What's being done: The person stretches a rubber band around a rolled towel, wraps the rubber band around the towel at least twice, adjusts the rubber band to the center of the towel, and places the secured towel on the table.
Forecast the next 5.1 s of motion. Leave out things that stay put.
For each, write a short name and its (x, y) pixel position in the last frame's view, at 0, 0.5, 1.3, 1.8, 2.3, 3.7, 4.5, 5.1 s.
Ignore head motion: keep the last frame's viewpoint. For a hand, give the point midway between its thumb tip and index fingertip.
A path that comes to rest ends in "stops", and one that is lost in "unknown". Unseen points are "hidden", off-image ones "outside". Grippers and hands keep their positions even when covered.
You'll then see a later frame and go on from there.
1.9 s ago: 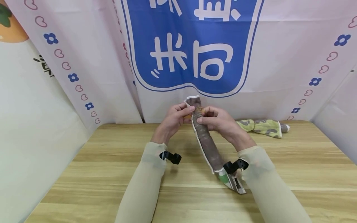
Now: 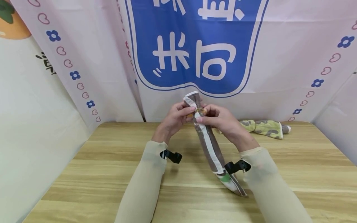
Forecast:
rolled brown towel with white trim: (210, 146) (209, 146) (210, 143) (202, 142) (197, 145) (205, 141) (210, 141) (209, 138)
yellow rubber band: (201, 112) (200, 112) (199, 114) (201, 110) (200, 114) (200, 113) (197, 114) (195, 116)

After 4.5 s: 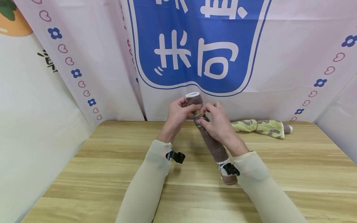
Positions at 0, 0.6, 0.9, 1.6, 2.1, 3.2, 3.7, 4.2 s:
rolled brown towel with white trim: (211, 140) (210, 138) (212, 136) (203, 139) (201, 138) (206, 134) (205, 134) (209, 134)

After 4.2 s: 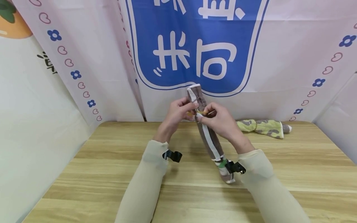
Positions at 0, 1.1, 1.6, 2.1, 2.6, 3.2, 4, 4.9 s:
rolled brown towel with white trim: (208, 134) (203, 135) (207, 132) (196, 135) (199, 133) (198, 132) (201, 133) (204, 127)
yellow rubber band: (201, 113) (194, 115) (202, 112) (199, 113) (192, 114) (197, 113) (199, 112) (202, 111)

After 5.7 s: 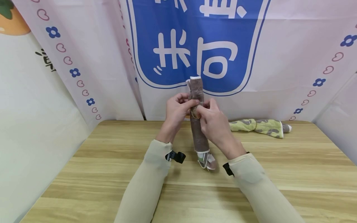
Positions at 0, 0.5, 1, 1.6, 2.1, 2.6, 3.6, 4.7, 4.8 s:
yellow rubber band: (195, 113) (198, 112) (199, 115) (196, 113) (202, 110) stops

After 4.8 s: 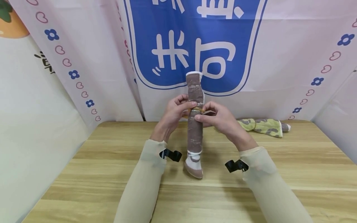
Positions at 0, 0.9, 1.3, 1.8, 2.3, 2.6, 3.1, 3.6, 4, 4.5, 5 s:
rolled brown towel with white trim: (195, 125) (196, 123) (198, 124) (200, 122) (200, 125) (201, 126) (204, 125) (202, 125) (200, 123) stops

